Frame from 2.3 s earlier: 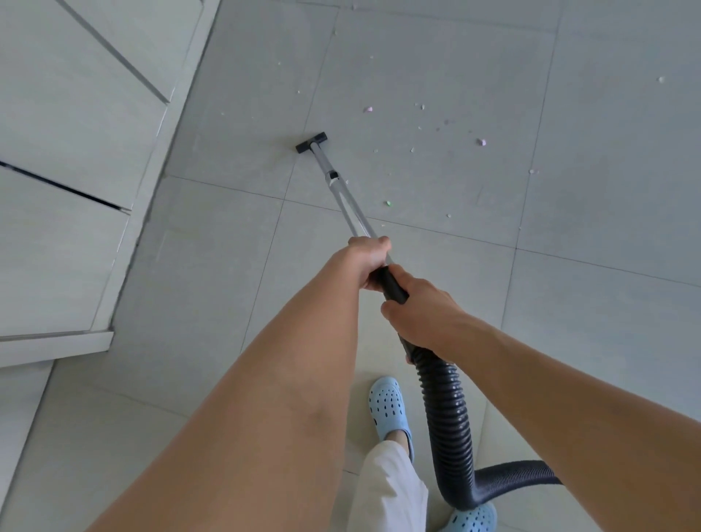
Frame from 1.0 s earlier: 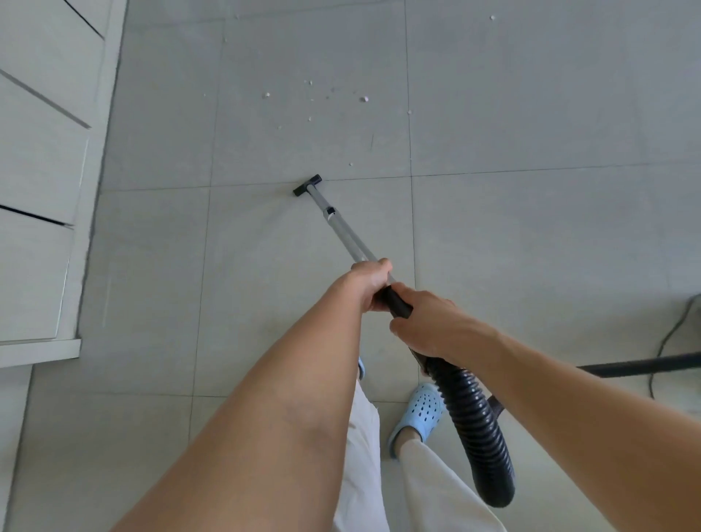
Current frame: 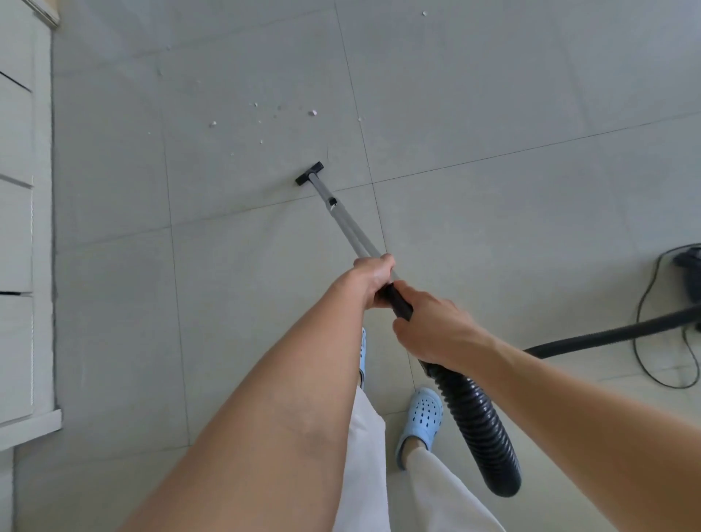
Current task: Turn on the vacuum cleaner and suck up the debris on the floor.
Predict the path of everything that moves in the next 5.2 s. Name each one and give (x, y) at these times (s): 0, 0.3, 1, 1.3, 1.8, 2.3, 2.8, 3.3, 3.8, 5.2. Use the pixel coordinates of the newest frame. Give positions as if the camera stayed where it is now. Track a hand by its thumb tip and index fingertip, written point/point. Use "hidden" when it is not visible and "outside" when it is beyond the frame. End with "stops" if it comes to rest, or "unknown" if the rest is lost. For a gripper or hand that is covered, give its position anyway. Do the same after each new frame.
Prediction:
vacuum cleaner wand with black nozzle and hose: (360, 241) (360, 195) (375, 146) (381, 168) (404, 259) (413, 273) (392, 219) (346, 126) (295, 72) (255, 148)
left hand: (391, 265)/(390, 275) (386, 224)/(380, 235) (396, 180)/(392, 193) (405, 203)/(402, 218) (426, 292)/(415, 295) (436, 298)/(434, 310) (417, 249)/(413, 264) (375, 161)/(366, 173) (329, 107)/(319, 121) (294, 176)/(296, 193)
right hand: (406, 322)/(388, 286) (391, 267)/(381, 234) (383, 208)/(383, 181) (391, 238)/(393, 210) (426, 356)/(419, 314) (450, 368)/(433, 331) (421, 300)/(410, 264) (366, 184)/(361, 157) (315, 110)/(312, 92) (276, 198)/(270, 175)

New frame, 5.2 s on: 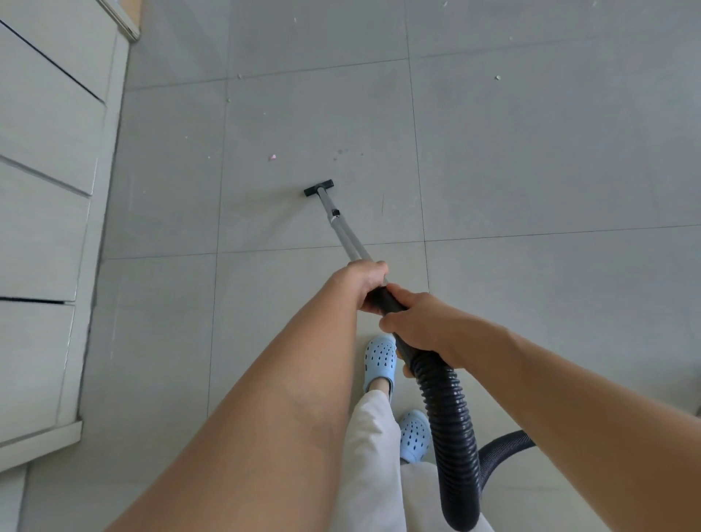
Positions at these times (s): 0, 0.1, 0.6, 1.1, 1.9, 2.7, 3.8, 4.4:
vacuum cleaner wand with black nozzle and hose: (355, 248) (354, 265) (334, 282) (280, 202) (242, 156) (235, 244) (146, 202) (130, 186)
left hand: (383, 272)/(380, 285) (385, 288)/(381, 299) (365, 302)/(357, 309) (312, 225)/(306, 237) (271, 179)/(273, 193) (275, 261)/(278, 275) (186, 214)/(193, 226) (167, 196)/(174, 208)
right hand: (386, 327)/(375, 290) (389, 350)/(378, 308) (371, 368)/(360, 322) (297, 264)/(295, 234) (251, 205)/(251, 183) (259, 300)/(251, 266) (177, 232)/(161, 209) (157, 209)/(146, 191)

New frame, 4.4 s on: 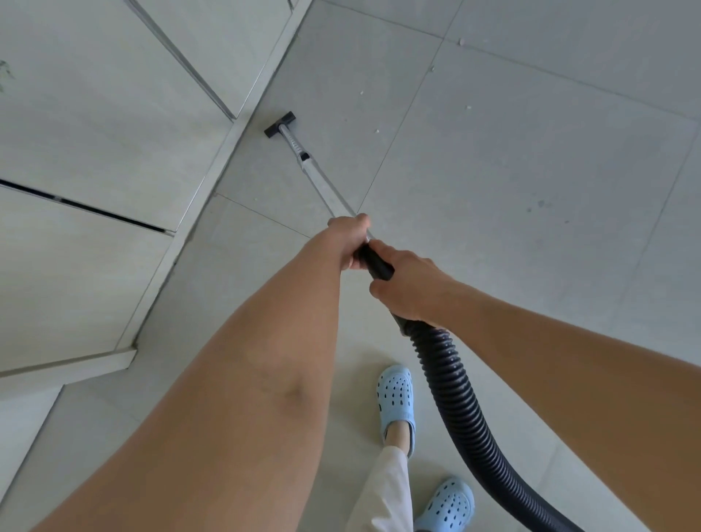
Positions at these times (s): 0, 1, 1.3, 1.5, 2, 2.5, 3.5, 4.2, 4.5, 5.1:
vacuum cleaner wand with black nozzle and hose: (337, 203) (323, 316) (347, 348) (378, 368) (469, 441) (491, 401) (430, 150) (489, 208) (531, 262) (595, 346)
left hand: (366, 225)/(358, 235) (361, 332)/(363, 339) (389, 362)/(386, 364) (421, 379)/(421, 384) (499, 445)/(506, 465) (516, 426)/(484, 420) (445, 186)/(425, 196) (504, 245)/(479, 250) (544, 299)/(512, 300) (595, 379)/(555, 374)
right hand: (379, 284)/(366, 236) (380, 441)/(358, 363) (419, 490)/(390, 403) (463, 514)/(431, 427) outside/(522, 524) outside/(535, 499) (457, 238)/(455, 190) (529, 316)/(521, 261) (585, 393)/(566, 330) outside/(648, 436)

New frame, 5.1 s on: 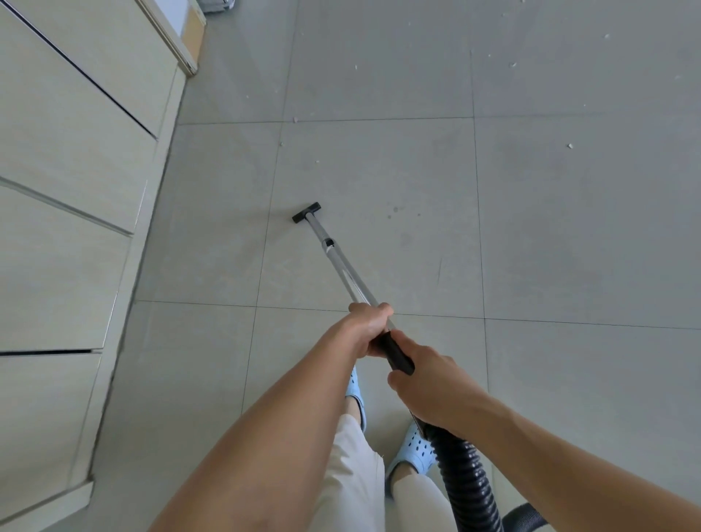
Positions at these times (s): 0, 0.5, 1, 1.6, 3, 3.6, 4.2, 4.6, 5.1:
vacuum cleaner wand with black nozzle and hose: (358, 287) (365, 258) (384, 260) (361, 188) (310, 124) (323, 166) (303, 122) (285, 86) (273, 65)
left hand: (387, 310)/(375, 320) (393, 282)/(382, 292) (409, 286)/(397, 295) (383, 215)/(373, 228) (331, 155)/(323, 166) (350, 192)/(341, 206) (329, 147)/(323, 165) (308, 111)/(304, 127) (296, 89)/(292, 106)
right hand: (399, 372)/(381, 325) (400, 332)/(385, 296) (423, 336)/(408, 295) (391, 243)/(382, 211) (325, 163)/(323, 144) (350, 210)/(342, 188) (327, 151)/(317, 132) (306, 112)/(300, 94) (290, 88)/(288, 74)

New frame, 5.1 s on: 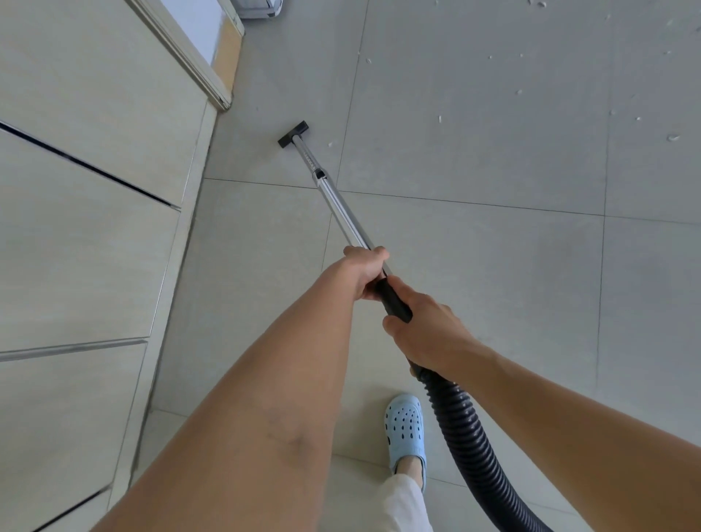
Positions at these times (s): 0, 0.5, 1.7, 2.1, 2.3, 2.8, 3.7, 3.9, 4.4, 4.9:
vacuum cleaner wand with black nozzle and hose: (354, 229) (377, 224) (362, 191) (343, 158) (341, 147) (365, 140) (518, 250) (517, 260) (474, 168) (448, 68)
left hand: (384, 255)/(371, 265) (407, 252)/(403, 269) (391, 218)/(382, 230) (372, 184)/(363, 196) (369, 170)/(360, 186) (392, 169)/(385, 178) (536, 285)/(525, 295) (542, 300)/(517, 299) (496, 209)/(467, 222) (464, 113)/(449, 123)
right hand: (389, 318)/(384, 271) (417, 326)/(405, 272) (412, 266)/(393, 222) (388, 217)/(376, 180) (383, 202)/(372, 167) (409, 197)/(396, 163) (604, 375)/(557, 322) (608, 398)/(562, 338) (533, 252)/(507, 219) (483, 123)/(474, 90)

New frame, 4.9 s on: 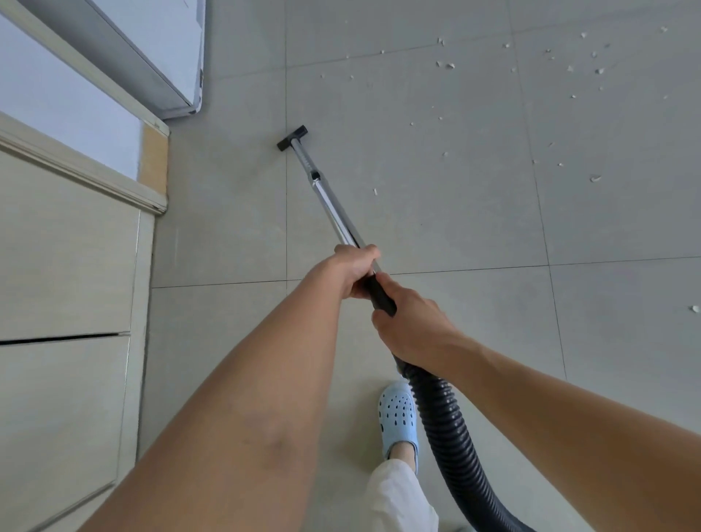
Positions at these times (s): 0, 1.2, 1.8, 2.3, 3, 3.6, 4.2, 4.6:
vacuum cleaner wand with black nozzle and hose: (346, 230) (493, 375) outside outside (621, 374) (592, 196) (558, 114) (595, 187)
left hand: (376, 254)/(364, 262) (514, 403)/(485, 398) outside outside (629, 410)/(588, 402) (593, 243)/(560, 252) (559, 168)/(549, 182) (588, 246)/(592, 255)
right hand: (382, 311)/(370, 265) outside/(533, 473) outside outside outside/(692, 474) (669, 301)/(645, 243) (603, 197)/(582, 160) (678, 307)/(634, 250)

